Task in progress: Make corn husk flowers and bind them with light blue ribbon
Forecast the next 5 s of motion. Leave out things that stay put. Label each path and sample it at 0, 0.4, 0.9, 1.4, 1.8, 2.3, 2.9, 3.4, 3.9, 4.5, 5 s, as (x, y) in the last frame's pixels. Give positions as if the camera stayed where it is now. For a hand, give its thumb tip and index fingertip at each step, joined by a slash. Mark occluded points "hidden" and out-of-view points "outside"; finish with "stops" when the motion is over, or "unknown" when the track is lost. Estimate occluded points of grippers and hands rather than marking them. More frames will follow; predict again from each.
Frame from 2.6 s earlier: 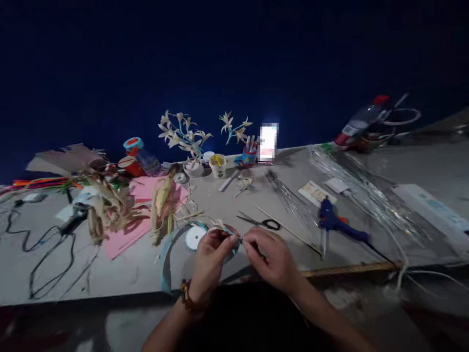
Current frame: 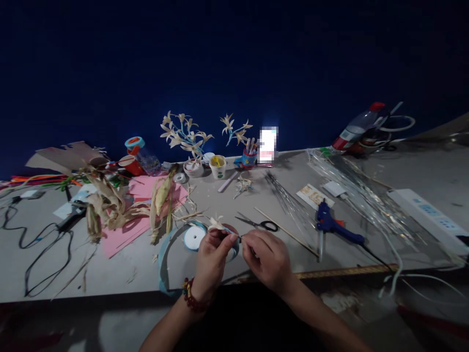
corn husk flower on a thin stem: (225, 230) (227, 234) (225, 235) (223, 239) (225, 244) (225, 233) (225, 232) (228, 233) (220, 217) stops
light blue ribbon: (162, 261) (161, 262) (161, 264) (162, 268) (159, 270) (159, 270) (157, 272) (153, 270) (152, 260) stops
left hand: (234, 234)/(230, 233) (234, 237)/(235, 240) (235, 239)/(231, 240) (235, 243)/(236, 246) (237, 251)/(237, 254) (236, 242)/(231, 245) (232, 239)/(232, 243) (238, 243)/(236, 245) (229, 224)/(224, 227) stops
right hand: (246, 244)/(239, 246) (243, 243)/(244, 251) (246, 247)/(239, 248) (246, 244)/(246, 259) (242, 257)/(246, 264) (243, 247)/(243, 257) (242, 241)/(237, 248) (240, 248)/(244, 247) (237, 229)/(234, 237) (237, 228)/(239, 236) (241, 232)/(236, 233)

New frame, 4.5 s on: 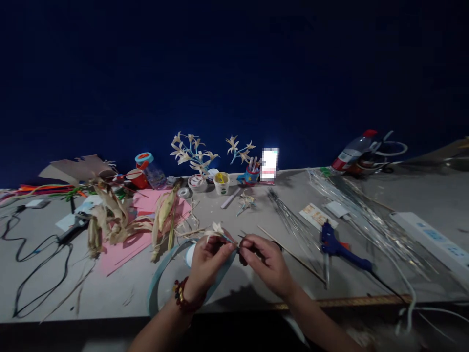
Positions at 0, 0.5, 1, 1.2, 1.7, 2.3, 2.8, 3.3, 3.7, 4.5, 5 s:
corn husk flower on a thin stem: (226, 236) (227, 237) (241, 246) (244, 246) (245, 240) (244, 239) (244, 240) (242, 239) (242, 240) (241, 238) (239, 237)
light blue ribbon: (156, 278) (158, 281) (156, 281) (156, 283) (158, 280) (159, 275) (159, 277) (158, 278) (157, 280) (149, 287) (152, 283)
left hand: (234, 243)/(230, 245) (236, 243)/(231, 247) (250, 263)/(239, 259) (254, 264)/(243, 260) (248, 254)/(238, 256) (243, 247)/(235, 253) (248, 254)/(238, 256) (243, 250)/(234, 257) (249, 256)/(238, 258) (247, 258)/(238, 260) (244, 256)/(237, 260)
right hand: (243, 248)/(244, 257) (247, 253)/(242, 254) (246, 257)/(242, 255) (246, 252)/(249, 250) (241, 250)/(253, 246) (239, 241)/(249, 240) (241, 245)/(250, 246) (236, 248)/(248, 241) (241, 250)/(245, 246) (236, 248)/(244, 244) (237, 247)/(248, 248)

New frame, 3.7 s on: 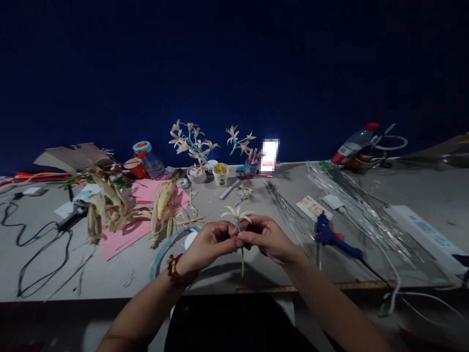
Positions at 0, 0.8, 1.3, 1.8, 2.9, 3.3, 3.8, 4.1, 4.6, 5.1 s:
corn husk flower on a thin stem: (239, 227) (238, 225) (237, 224) (237, 222) (234, 221) (234, 221) (232, 222) (234, 221) stops
light blue ribbon: (156, 262) (149, 269) (151, 265) (152, 264) (152, 263) (151, 264) (150, 265) (152, 264) (154, 263) (150, 266)
left hand: (246, 241)/(235, 243) (244, 243)/(235, 246) (241, 242)/(234, 246) (238, 237)/(230, 243) (239, 235)/(233, 242) (237, 235)/(231, 239) (239, 238)/(233, 241) (241, 238)/(234, 242) (238, 237)/(232, 241) (236, 235)/(231, 238)
right hand: (239, 236)/(242, 232) (233, 233)/(241, 230) (234, 233)/(245, 234) (231, 229)/(242, 230) (228, 229)/(239, 230) (228, 228)/(238, 228) (231, 231)/(234, 229) (231, 232)/(239, 231) (230, 227)/(241, 229) (227, 229)/(236, 227)

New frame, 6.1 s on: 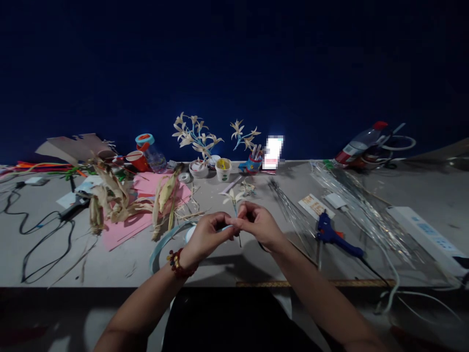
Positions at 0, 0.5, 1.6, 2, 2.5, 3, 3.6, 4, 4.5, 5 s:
corn husk flower on a thin stem: (236, 212) (236, 213) (227, 214) (218, 215) (217, 222) (220, 220) (220, 221) (219, 226) (219, 228) (223, 229)
light blue ribbon: (155, 255) (155, 255) (158, 255) (163, 250) (161, 251) (161, 253) (157, 256) (158, 257) (161, 255) (162, 255)
left hand: (241, 226)/(237, 230) (242, 230)/(236, 232) (233, 225)/(229, 228) (231, 228)/(227, 232) (230, 230)/(227, 233) (231, 230)/(227, 232) (237, 229)/(234, 228) (232, 231)/(232, 232) stops
right hand: (229, 220)/(241, 220) (233, 223)/(240, 223) (236, 226)/(235, 219) (235, 232)/(235, 234) (239, 233)/(239, 238) (239, 231)/(239, 235) (242, 232)/(243, 236) (241, 234)/(241, 239) stops

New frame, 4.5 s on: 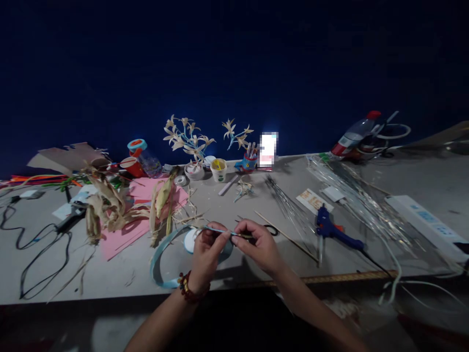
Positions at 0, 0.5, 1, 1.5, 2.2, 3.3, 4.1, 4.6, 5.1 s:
light blue ribbon: (155, 263) (157, 263) (159, 260) (158, 261) (160, 259) (163, 255) (161, 257) (159, 257) (157, 260)
blue hot glue gun: (331, 230) (331, 230) (331, 230) (331, 230) (331, 230) (333, 225) (373, 202) (316, 247) (277, 260)
left hand: (227, 230)/(227, 235) (231, 231)/(230, 236) (233, 233)/(233, 239) (231, 234)/(235, 239) (232, 234)/(235, 237) (228, 235)/(229, 238) (231, 234)/(230, 236) (229, 224)/(229, 226) (232, 224)/(232, 228)
right hand: (233, 237)/(237, 239) (237, 237)/(239, 240) (240, 235)/(242, 243) (238, 242)/(242, 244) (239, 240)/(245, 243) (338, 235)/(327, 220) (362, 211)/(348, 211) (300, 256)/(289, 252) (270, 269)/(269, 262)

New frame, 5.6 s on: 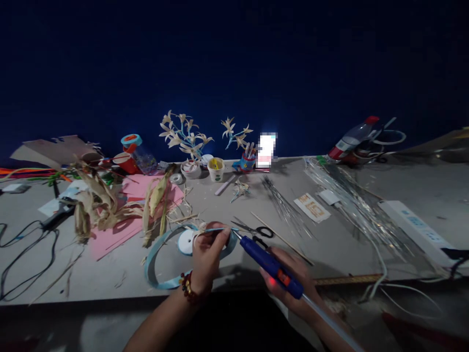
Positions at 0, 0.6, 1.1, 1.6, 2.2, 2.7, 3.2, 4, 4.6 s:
corn husk flower on a thin stem: (213, 231) (213, 230) (212, 231) (212, 231) (211, 232) (207, 230) (212, 229) (223, 239) (224, 243)
light blue ribbon: (148, 264) (150, 263) (150, 262) (150, 263) (150, 264) (154, 262) (156, 261) (159, 262) (162, 259)
blue hot glue gun: (270, 265) (273, 264) (274, 265) (273, 266) (276, 269) (290, 257) (302, 250) (327, 237) (327, 237)
left hand: (227, 227)/(229, 232) (227, 227)/(229, 232) (227, 227)/(229, 235) (228, 227)/(229, 234) (227, 227)/(227, 235) (223, 228)/(223, 233) (230, 228)/(225, 231) (238, 237)/(238, 247) (239, 244)/(243, 249)
right hand: (264, 273)/(266, 267) (264, 270)/(268, 268) (268, 273)/(271, 270) (266, 273)/(267, 270) (267, 273)/(271, 275) (287, 261)/(286, 254) unknown

